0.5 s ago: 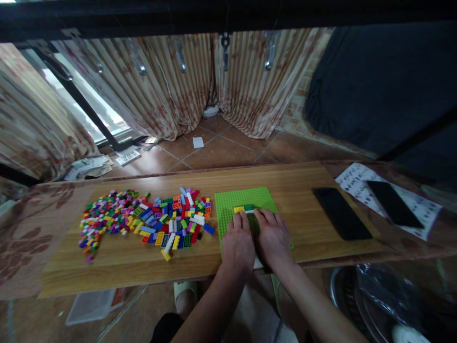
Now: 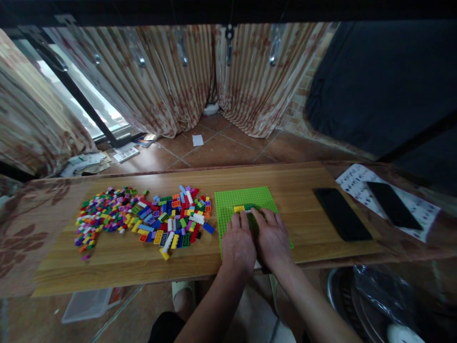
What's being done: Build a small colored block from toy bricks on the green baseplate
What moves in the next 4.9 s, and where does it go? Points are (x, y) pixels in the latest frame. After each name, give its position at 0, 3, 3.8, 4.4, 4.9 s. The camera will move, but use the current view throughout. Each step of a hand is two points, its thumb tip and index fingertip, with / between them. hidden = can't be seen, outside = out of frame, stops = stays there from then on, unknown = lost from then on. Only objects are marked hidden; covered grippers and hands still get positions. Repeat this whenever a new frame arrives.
left hand: (246, 231)/(244, 213) (204, 221)/(208, 211) (243, 219)/(245, 215) (238, 215)/(241, 214) (237, 213)/(241, 213)

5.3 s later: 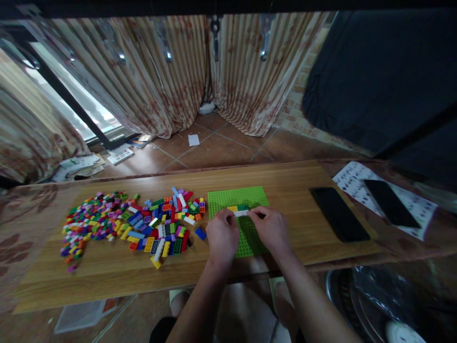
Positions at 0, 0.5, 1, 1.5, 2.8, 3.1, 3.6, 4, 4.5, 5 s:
left hand: (230, 218)/(235, 220) (231, 216)/(235, 219) (232, 213)/(233, 218) (226, 212)/(229, 220) (105, 218)/(114, 219) (93, 222)/(104, 222) (90, 222)/(102, 220) (78, 225)/(94, 224) (63, 232)/(77, 231) (51, 235)/(68, 233)
right hand: (251, 211)/(249, 215) (251, 212)/(250, 217) (251, 212)/(250, 217) (257, 209)/(254, 213) (201, 242)/(196, 234) (201, 242)/(199, 233) (197, 241)/(196, 232) (193, 242)/(196, 233) (191, 229)/(190, 224) (186, 198)/(184, 196)

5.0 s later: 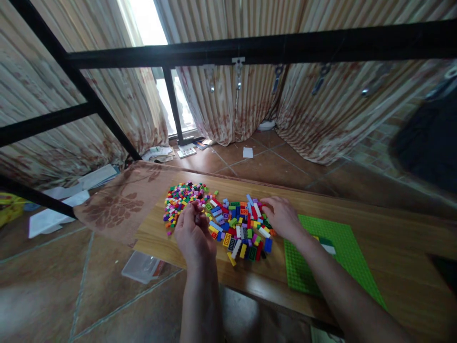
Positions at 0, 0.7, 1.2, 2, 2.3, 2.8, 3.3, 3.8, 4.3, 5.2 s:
small blue brick: hidden hidden hidden (230, 208) (230, 208) (230, 208) (237, 211) (237, 206) (326, 248) (324, 245)
left hand: (194, 203)/(196, 205) (189, 204)/(191, 205) (187, 204)/(190, 205) (186, 204)/(190, 206) (189, 203)/(192, 205) (190, 203)/(193, 205) (193, 201)/(194, 205) (199, 200)/(200, 203) (316, 243)/(315, 244) (301, 245)/(302, 238)
right hand: (264, 207)/(260, 204) (239, 220)/(233, 217) (245, 214)/(241, 215) (238, 205)/(232, 203) (236, 206)/(234, 205) (239, 207)/(236, 207) (238, 217)/(237, 213) (236, 211)/(240, 208) (313, 253)/(305, 242) (315, 253)/(311, 239)

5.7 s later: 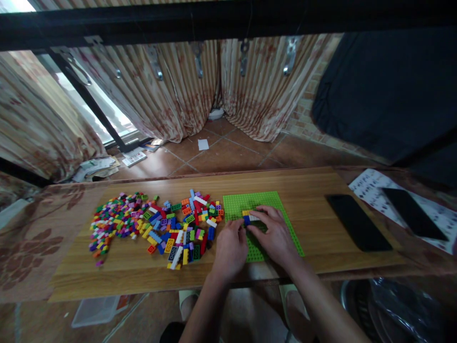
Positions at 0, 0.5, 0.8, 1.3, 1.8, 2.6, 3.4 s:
left hand: (242, 229)/(246, 221) (242, 230)/(247, 223) (242, 230)/(248, 224) (244, 233)/(248, 224) (242, 234)/(246, 218) (243, 217)/(245, 218) (243, 217)/(245, 219)
right hand: (252, 224)/(248, 213) (251, 225)/(245, 220) (251, 224)/(245, 220) (251, 229)/(245, 222) (257, 223)/(250, 218) (252, 219)/(258, 211) (254, 218)/(258, 216)

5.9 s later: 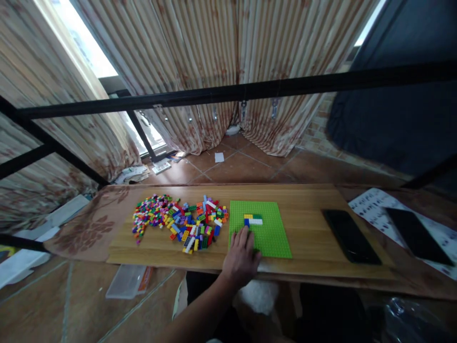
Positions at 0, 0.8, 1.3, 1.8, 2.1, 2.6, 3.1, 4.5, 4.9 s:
left hand: (259, 253)/(255, 233) (261, 253)/(255, 234) (266, 257)/(258, 235) (266, 255)/(253, 228) (268, 253)/(254, 228) (260, 246)/(252, 224) (262, 238)/(253, 220) (200, 265)/(199, 251) (200, 263)/(198, 250)
right hand: (240, 316)/(239, 313) (283, 258)/(277, 259) (267, 226)/(262, 217) (265, 225)/(260, 215) (265, 226)/(259, 217) (267, 226)/(261, 215) (270, 228)/(261, 215) (210, 246)/(207, 242) (208, 244)/(207, 241)

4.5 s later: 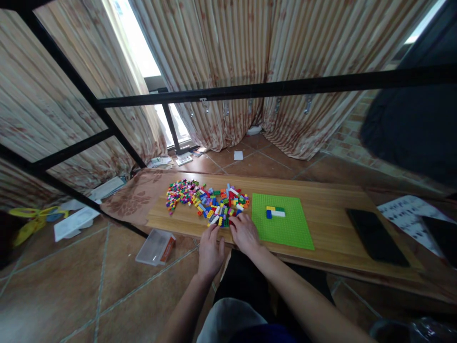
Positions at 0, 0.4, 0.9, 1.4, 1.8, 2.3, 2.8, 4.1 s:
long red brick: hidden hidden (232, 217) (236, 210) (260, 227) (277, 224) (277, 215) (276, 215)
left hand: (221, 238)/(221, 227) (222, 237)/(220, 226) (221, 236)/(220, 226) (222, 235)/(220, 224) (256, 228)/(257, 222) (271, 220)/(273, 222) (266, 212)/(262, 206) (271, 212)/(262, 207)
right hand: (231, 225)/(228, 221) (229, 223)/(228, 222) (229, 221)/(230, 219) (242, 214)/(237, 212) (266, 228)/(261, 227) (284, 225)/(279, 224) (282, 216)/(279, 214) (283, 213)/(284, 214)

